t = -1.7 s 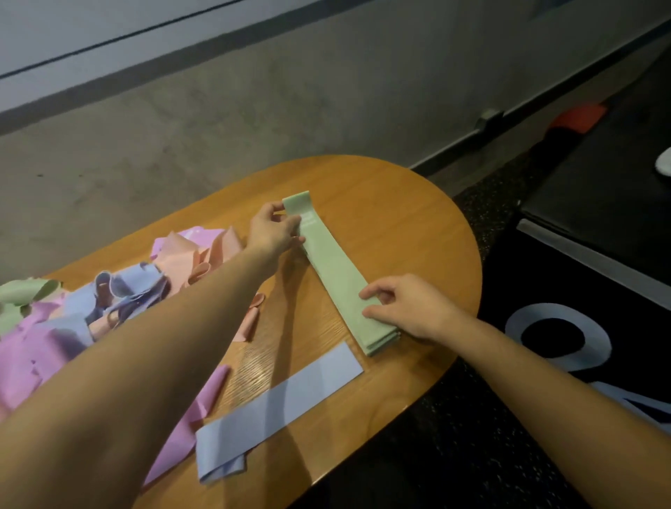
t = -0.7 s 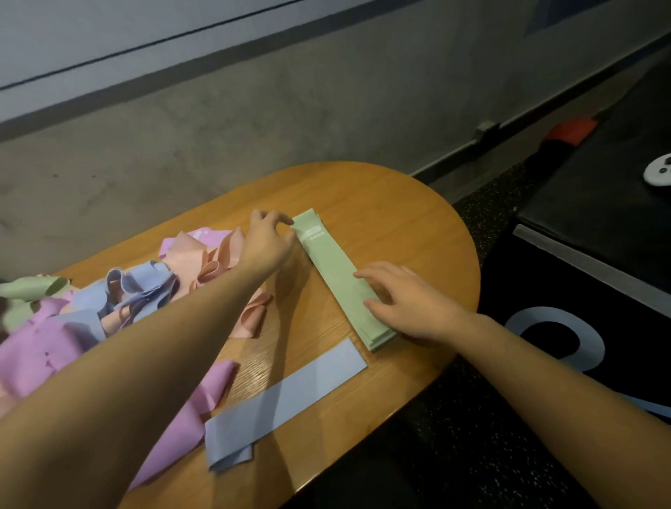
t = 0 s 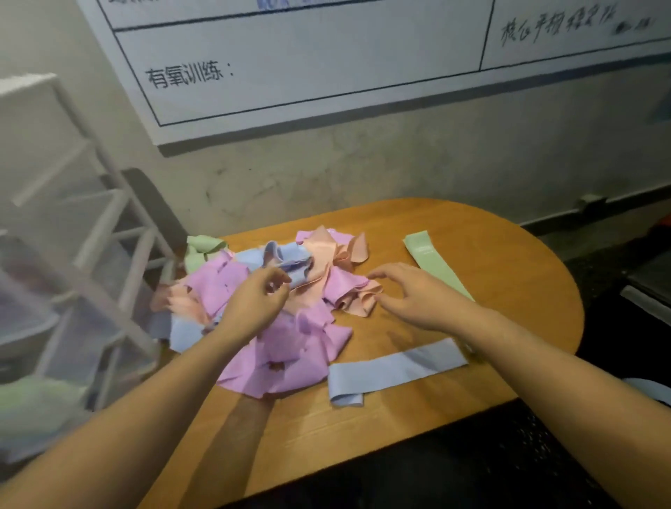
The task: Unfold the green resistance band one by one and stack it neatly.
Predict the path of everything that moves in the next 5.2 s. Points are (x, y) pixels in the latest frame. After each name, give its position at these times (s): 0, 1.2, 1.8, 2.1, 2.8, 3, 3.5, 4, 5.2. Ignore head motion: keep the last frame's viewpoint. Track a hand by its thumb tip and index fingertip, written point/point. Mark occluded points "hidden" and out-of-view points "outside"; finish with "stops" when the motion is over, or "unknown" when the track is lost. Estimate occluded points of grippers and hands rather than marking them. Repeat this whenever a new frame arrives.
green resistance band: (203, 251) (203, 251) (207, 269) (227, 266) (245, 283) (259, 293) (262, 309) (259, 287) (244, 273)
left hand: (286, 285)/(290, 282) (224, 276)/(218, 275) (193, 295)/(199, 315) (201, 295)/(205, 307) (253, 308)/(252, 287) (246, 307)/(244, 307) (231, 317)/(232, 319) (214, 304)/(216, 307) (190, 263)/(180, 250)
right hand: (378, 297)/(368, 276) (246, 254)/(235, 250) (206, 273)/(193, 263) (227, 270)/(232, 274) (267, 294)/(268, 286) (272, 296)/(289, 285) (282, 294)/(290, 293) (287, 255)/(293, 255) (274, 275)/(272, 278)

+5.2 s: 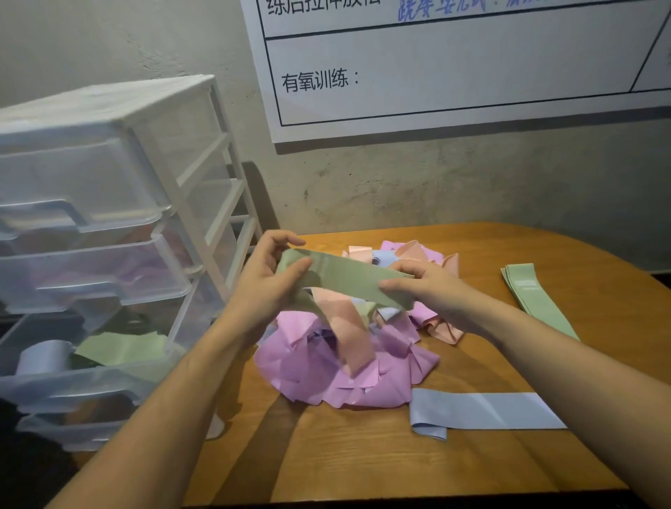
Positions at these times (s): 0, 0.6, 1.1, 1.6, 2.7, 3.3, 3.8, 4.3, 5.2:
green resistance band: (346, 277) (366, 288) (374, 303) (392, 296) (397, 331) (413, 328) (405, 333) (406, 337) (414, 316)
peach resistance band: (348, 331) (348, 331) (348, 331) (345, 360) (358, 317) (367, 336) (347, 318) (339, 338) (337, 361)
left hand: (309, 260)/(304, 246) (362, 270)/(351, 248) (354, 283)/(352, 270) (341, 354)/(339, 349) (343, 296)/(366, 291) (365, 317)/(352, 316) (327, 279)/(326, 287) (338, 296)/(325, 289) (339, 289)/(348, 278)
right hand: (380, 285)/(377, 287) (356, 253)/(362, 254) (385, 252)/(388, 251) (419, 239)/(428, 245) (389, 299)/(398, 302) (424, 288)/(435, 289) (414, 300)/(422, 301) (407, 300)/(413, 301) (450, 268)/(456, 263)

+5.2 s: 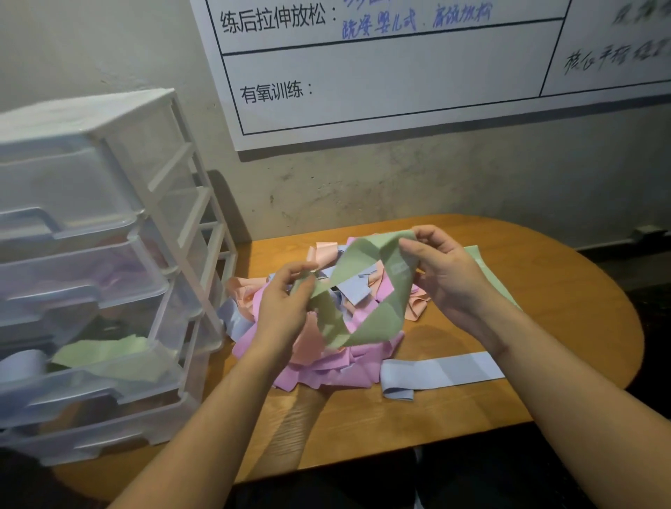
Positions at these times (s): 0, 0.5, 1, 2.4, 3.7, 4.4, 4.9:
green resistance band: (372, 285) (379, 288) (387, 296) (341, 271) (393, 277) (487, 268) (500, 291)
left hand: (308, 274)/(315, 263) (323, 292)/(331, 274) (347, 237)/(364, 226) (310, 242)/(333, 246) (327, 255)/(342, 254) (438, 238)/(438, 226) (466, 247)/(463, 239)
right hand: (398, 244)/(402, 239) (389, 237)/(389, 230) (384, 235)/(383, 227) (400, 339)/(396, 332) (455, 298)/(452, 285) (557, 314)/(551, 305) (547, 335)/(538, 324)

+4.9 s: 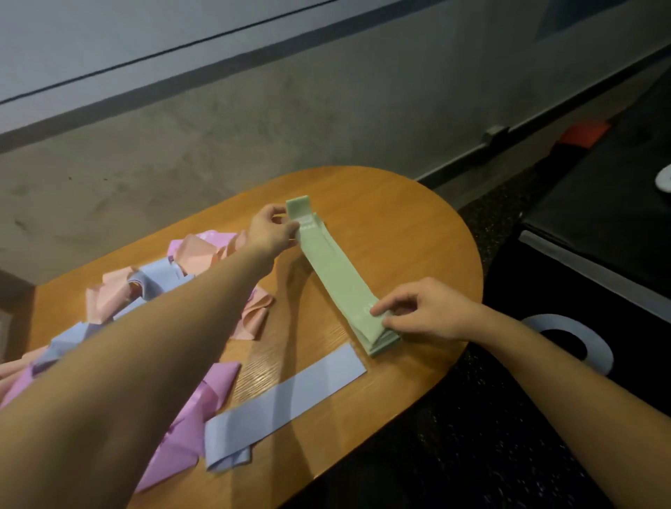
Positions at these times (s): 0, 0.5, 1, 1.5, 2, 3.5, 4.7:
green resistance band: (335, 273) (344, 278) (344, 289) (349, 283) hidden hidden hidden
stack of green resistance bands: (344, 288) (344, 288) (344, 288) (362, 289) (341, 278) (343, 290) (335, 284)
left hand: (296, 223)/(291, 213) (301, 221)/(300, 209) (307, 230)/(309, 214) (308, 230)/(303, 218) (348, 292)/(329, 269) (325, 276)/(325, 269) (357, 330)/(363, 313)
right hand: (382, 320)/(371, 311) (378, 326)/(370, 314) (385, 360)/(365, 316) (388, 331)/(384, 309) (366, 313)/(348, 265) (374, 267)/(362, 255) (384, 333)/(372, 295)

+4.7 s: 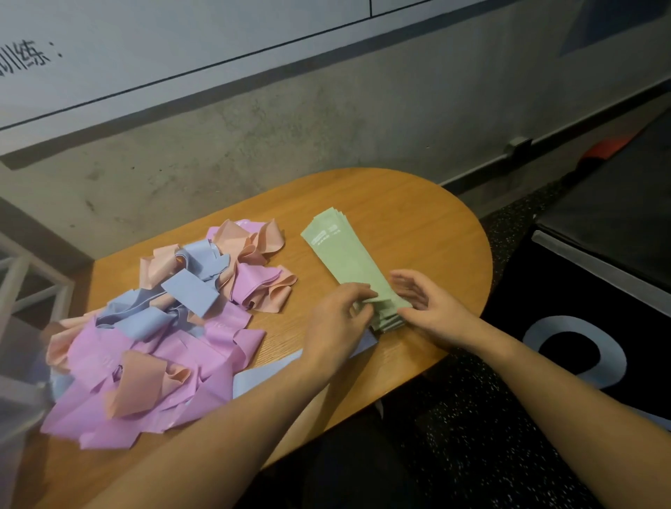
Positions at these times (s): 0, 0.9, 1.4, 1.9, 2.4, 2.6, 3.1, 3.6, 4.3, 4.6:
green resistance band: hidden hidden hidden hidden hidden hidden (142, 288) (143, 277) (55, 258) (72, 257)
stack of green resistance bands: (353, 265) (350, 270) (352, 272) (354, 273) (348, 248) stops
left hand: (370, 304)/(377, 290) (327, 249)/(319, 248) (330, 246)/(310, 224) (328, 242)/(326, 228) (262, 233)/(269, 222) (192, 250)/(196, 237) (117, 287)/(117, 282) (137, 270)/(141, 275) (31, 215)/(36, 209) (10, 208)/(11, 203)
right hand: (395, 311)/(386, 276) (379, 297)/(372, 272) (380, 297)/(374, 271) (376, 287)/(375, 263) (333, 251)/(331, 235) (266, 262)/(264, 246) (146, 263)/(126, 264) (161, 271)/(165, 265) (88, 256)/(99, 222) (94, 236)/(81, 218)

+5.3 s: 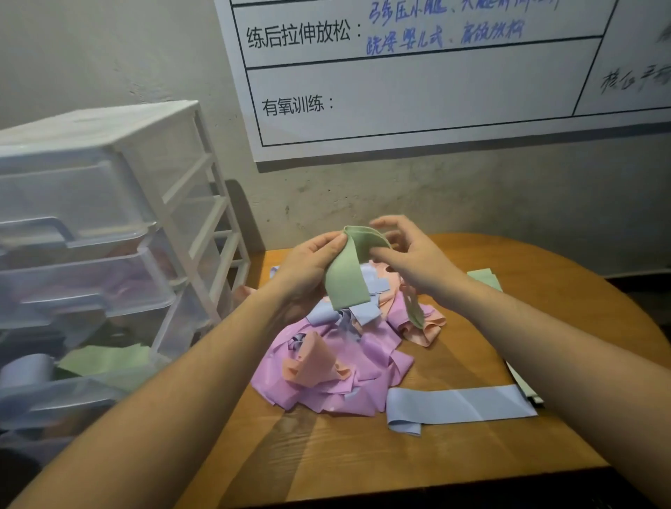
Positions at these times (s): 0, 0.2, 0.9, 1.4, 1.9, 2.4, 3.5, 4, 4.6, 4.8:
green resistance band: (354, 262) (357, 279) (380, 301) (418, 276) (479, 275) (517, 313) hidden hidden hidden hidden
stack of green resistance bands: (493, 299) (493, 299) (493, 299) (493, 299) (493, 299) (493, 299) (504, 343) (496, 335) (508, 320) (505, 325)
left hand: (345, 239)/(357, 243) (353, 244)/(369, 251) (365, 235)/(380, 237) (409, 223)/(420, 221) (446, 223)/(450, 211) (477, 260)/(473, 249) (481, 288)/(479, 280) (459, 288)/(472, 276) (463, 297)/(471, 284) (459, 305)/(460, 293)
right hand: (370, 248)/(367, 231) (368, 275)/(357, 236) (393, 233)/(382, 236) (431, 240)/(425, 251) (491, 287)/(484, 291) (531, 324)/(532, 320) (525, 353)/(538, 348) (517, 357)/(538, 348) (557, 337)/(548, 311) (555, 347)/(553, 314)

